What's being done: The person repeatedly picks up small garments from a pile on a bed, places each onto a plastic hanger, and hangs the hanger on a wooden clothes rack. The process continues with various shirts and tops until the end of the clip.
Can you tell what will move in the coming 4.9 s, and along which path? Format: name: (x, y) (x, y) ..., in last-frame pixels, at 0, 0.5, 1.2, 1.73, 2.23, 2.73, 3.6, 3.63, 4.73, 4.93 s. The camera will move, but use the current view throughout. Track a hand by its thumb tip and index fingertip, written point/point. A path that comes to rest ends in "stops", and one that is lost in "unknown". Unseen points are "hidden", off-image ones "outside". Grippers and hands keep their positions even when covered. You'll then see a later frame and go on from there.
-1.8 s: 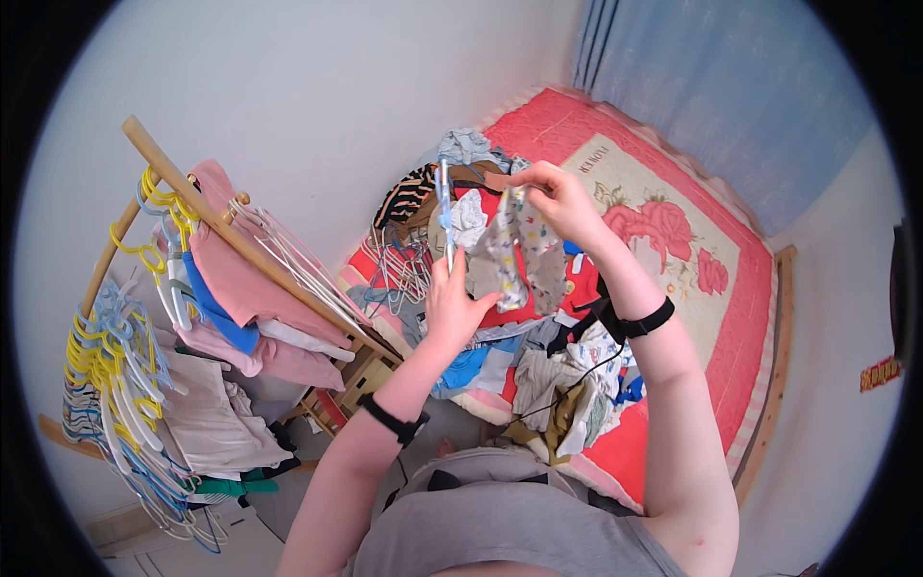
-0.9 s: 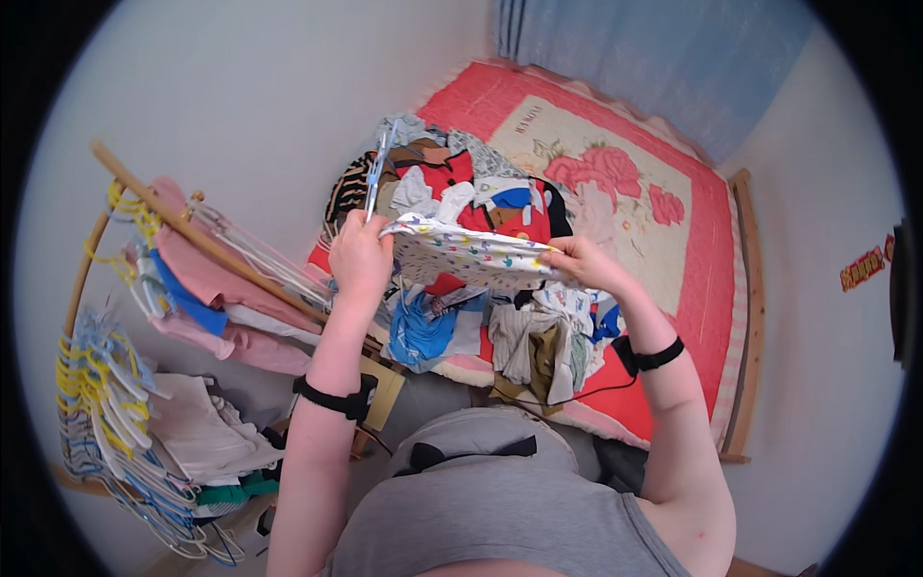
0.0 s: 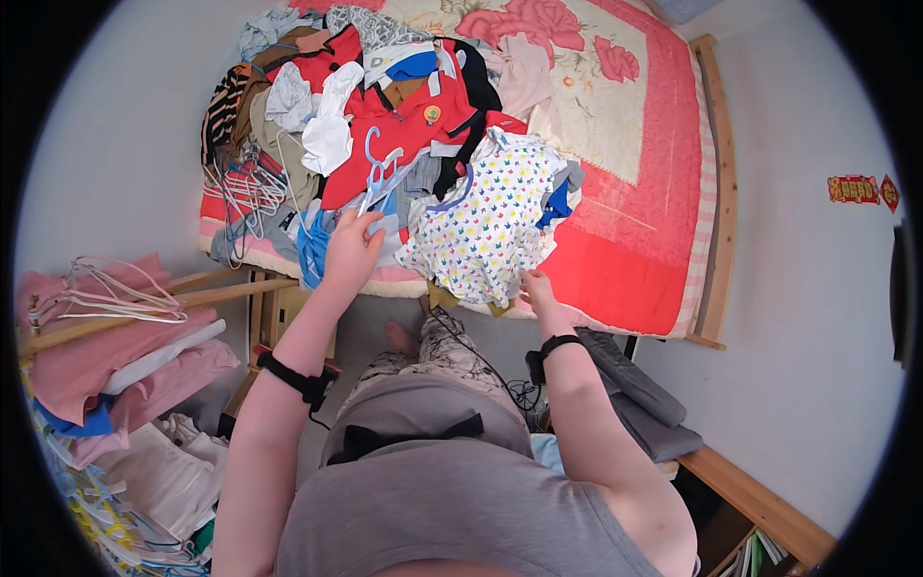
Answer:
white shirt with colorful print and purple collar: (487, 216) (490, 220) (483, 224) (475, 233) (473, 235) (406, 278) (336, 308) (337, 307) (283, 333) (278, 332)
light blue and white plastic hanger: (381, 180) (389, 209) (542, 173) (464, 160) (460, 171) (370, 242) (294, 284) (300, 278) (280, 314) (277, 313)
left hand: (381, 234)/(379, 217) (390, 269)/(391, 252) (404, 309)/(411, 283) (383, 315)/(383, 297) (385, 289)/(384, 271) (368, 246)/(363, 229) (233, 307)/(234, 299) (230, 307)/(232, 299) (212, 333)/(204, 339) (213, 328)/(207, 336)
right hand: (518, 271)/(526, 268) (511, 294)/(518, 295) (528, 188)/(533, 186) (473, 176)/(483, 162) (471, 193)/(477, 186) (411, 272)/(419, 258) (349, 303)/(336, 280) (351, 300)/(339, 277) (299, 319)/(314, 312) (294, 318)/(314, 315)

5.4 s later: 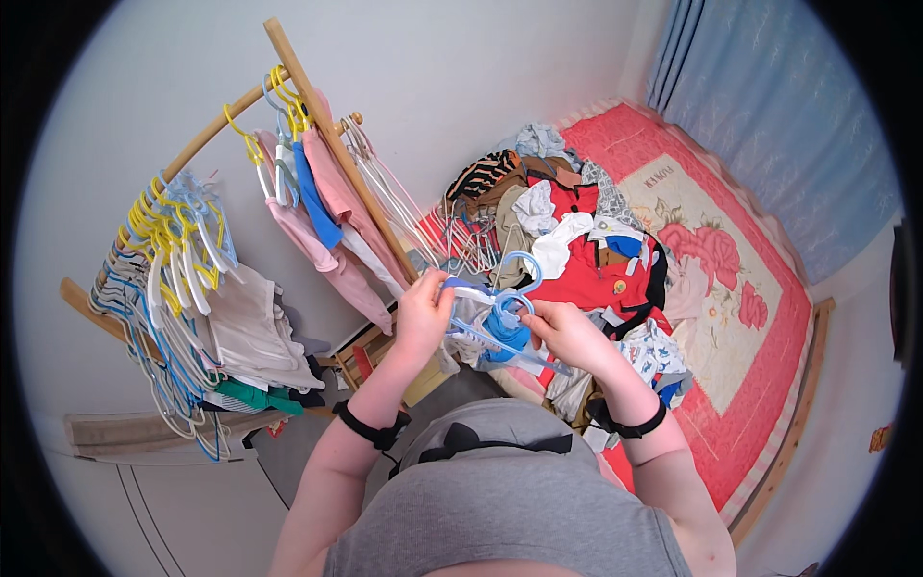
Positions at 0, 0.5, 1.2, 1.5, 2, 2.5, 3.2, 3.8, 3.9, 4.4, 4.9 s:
white shirt with colorful print and purple collar: (467, 329) (466, 345) (445, 320) (464, 307) (432, 317) (386, 345) (288, 258) (318, 222) (315, 242) stops
light blue and white plastic hanger: (509, 307) (498, 298) (433, 255) (411, 277) (388, 291) (335, 288) (218, 167) (277, 132) stops
light blue and white plastic hanger: hidden hidden hidden hidden (201, 215) (201, 215) (201, 215) (201, 215) (201, 215) (216, 199) (231, 177)
left hand: (449, 288)/(445, 278) (475, 324)/(475, 301) (406, 271)/(405, 249) (388, 290)/(388, 273) (372, 303)/(370, 285) (299, 303)/(299, 291) (298, 289)/(291, 263) (309, 287)/(300, 264) (314, 292)/(304, 270) (328, 300)/(321, 279) (317, 296)/(304, 274)
right hand: (523, 318)/(527, 328) (509, 306)/(504, 308) (512, 295)/(519, 283) (526, 279)/(531, 267) (471, 289)/(453, 246) (417, 305)/(385, 272) (256, 217)/(243, 199) (295, 178)/(293, 154) (277, 204)/(265, 170) (245, 221)/(250, 189) (292, 222)/(284, 192)

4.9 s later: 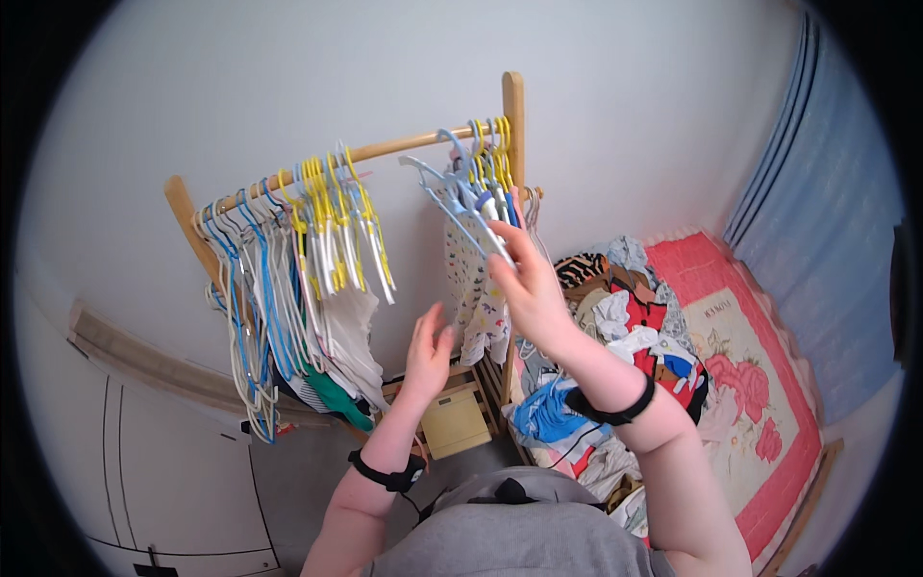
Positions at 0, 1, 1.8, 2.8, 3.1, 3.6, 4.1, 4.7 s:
light blue and white plastic hanger: (456, 195) (620, 382) (656, 397) (667, 393) (631, 410) (606, 386) (551, 382) (563, 410)
red shirt with white collar: (676, 385) (676, 385) (624, 398) (618, 386) (585, 401) (551, 411) (531, 416) (504, 456)
left hand: (448, 330)/(438, 305) (567, 342)/(581, 336) (584, 393)/(585, 382) (596, 390)/(593, 395) (580, 403)/(587, 392) (527, 430)/(541, 415) (509, 420)/(493, 383) (488, 419)/(490, 412)
right hand: (494, 261)/(489, 231) (634, 400)/(636, 395) (639, 414)/(631, 417) (637, 401)/(627, 396) (617, 422)/(610, 415) (586, 414)/(588, 397) (549, 398)/(547, 386) (570, 424)/(574, 411)

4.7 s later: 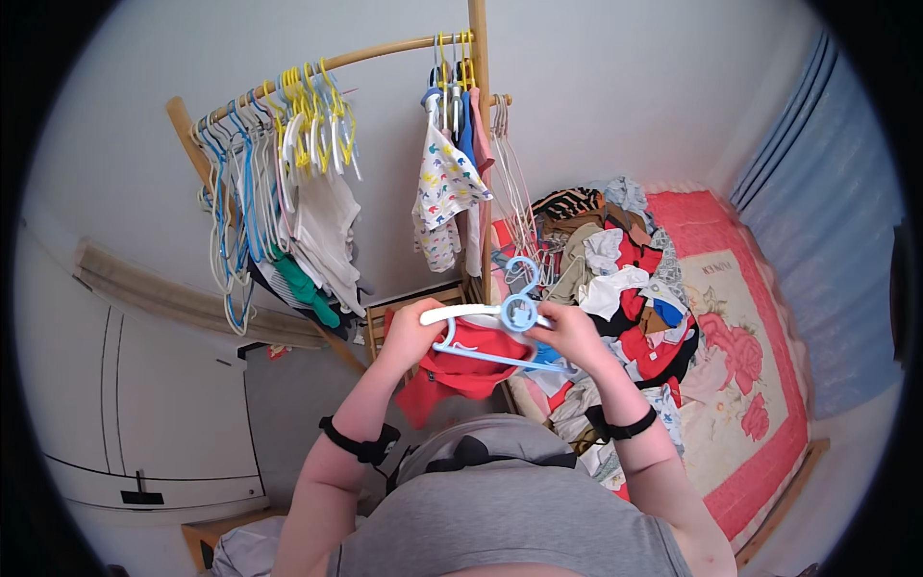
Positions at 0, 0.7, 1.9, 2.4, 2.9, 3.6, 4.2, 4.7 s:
light blue and white plastic hanger: (518, 313) (495, 310) (450, 285) (452, 280) (434, 272) (410, 160) (417, 74) (416, 82)
red shirt with white collar: (459, 361) (439, 345) (449, 341) (461, 321) (449, 326) (409, 235) (398, 178) (405, 158)
left hand: (444, 319)/(448, 313) (415, 305)/(407, 290) (404, 306)/(400, 295) (412, 303)/(410, 293) (379, 281)/(381, 270) (392, 264)/(388, 243) (398, 259)/(397, 238) (407, 261)/(406, 238)
right hand: (527, 332)/(535, 320) (517, 321)/(517, 318) (513, 299)/(508, 290) (489, 304)/(482, 282) (489, 289)/(497, 288) (423, 192)/(407, 184) (394, 98)/(389, 95) (418, 142)/(414, 117)

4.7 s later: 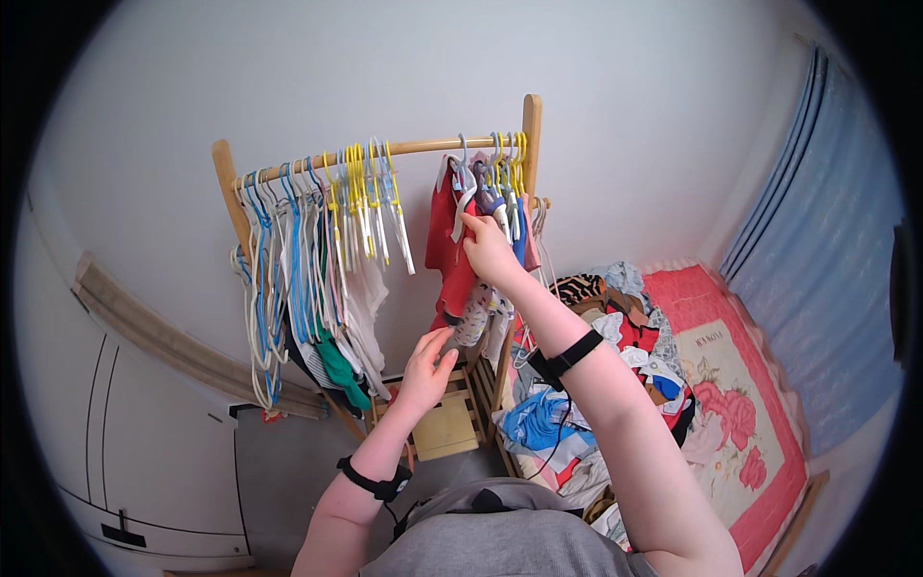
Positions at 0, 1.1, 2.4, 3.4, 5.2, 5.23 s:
red shirt with white collar: (453, 252) (480, 270) stops
yellow and white plastic hanger: (397, 206) (421, 209) (578, 406) (621, 387) (676, 375) (660, 372)
plain white shirt: (615, 370) (615, 370) (615, 370) (615, 370) (554, 406) (548, 411)
left hand: (452, 353)/(450, 330) (438, 367)/(436, 344) (518, 374)/(530, 372) (544, 399)/(542, 397) (564, 366)/(575, 372) (561, 367)/(574, 372)
right hand: (467, 238)/(463, 213) (425, 218)/(429, 208) (590, 433)/(594, 432) (610, 396)/(604, 403) (642, 380)/(635, 373) (634, 389)/(627, 381)

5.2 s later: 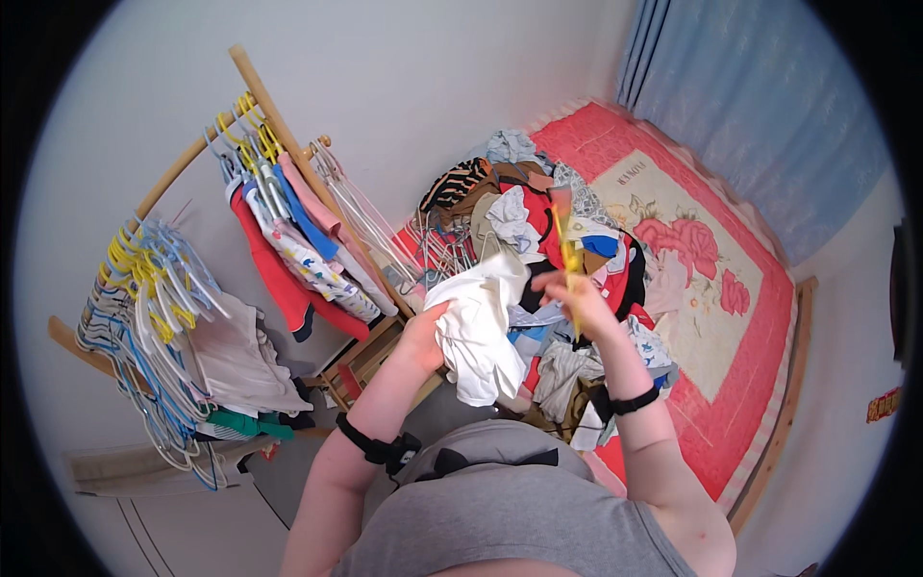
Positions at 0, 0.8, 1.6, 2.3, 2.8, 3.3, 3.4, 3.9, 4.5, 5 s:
yellow and white plastic hanger: (570, 260) (605, 237) (442, 328) (506, 249) (534, 249) (541, 252) (537, 254) (532, 261) (502, 284) (493, 318)
plain white shirt: (479, 329) (480, 316) (439, 323) (484, 342) (467, 314) (490, 330) (489, 328) (472, 322) (459, 345) (426, 349)
left hand: (448, 300)/(468, 296) (418, 319)/(438, 312) (416, 298)/(438, 296) (459, 346)/(439, 310) (438, 342)/(425, 325) (446, 360)/(445, 351) (452, 365)/(453, 353) (446, 341)/(438, 357) (391, 339)/(381, 325) (378, 317)/(398, 312)
right hand: (545, 292)/(535, 283) (572, 247)/(562, 248) (457, 349)/(455, 328) (470, 297)/(474, 298) (495, 294)/(500, 295) (506, 291)/(510, 290) (504, 294)/(508, 293) (498, 303)/(505, 303) (502, 323)/(504, 324) (504, 339)/(507, 338)

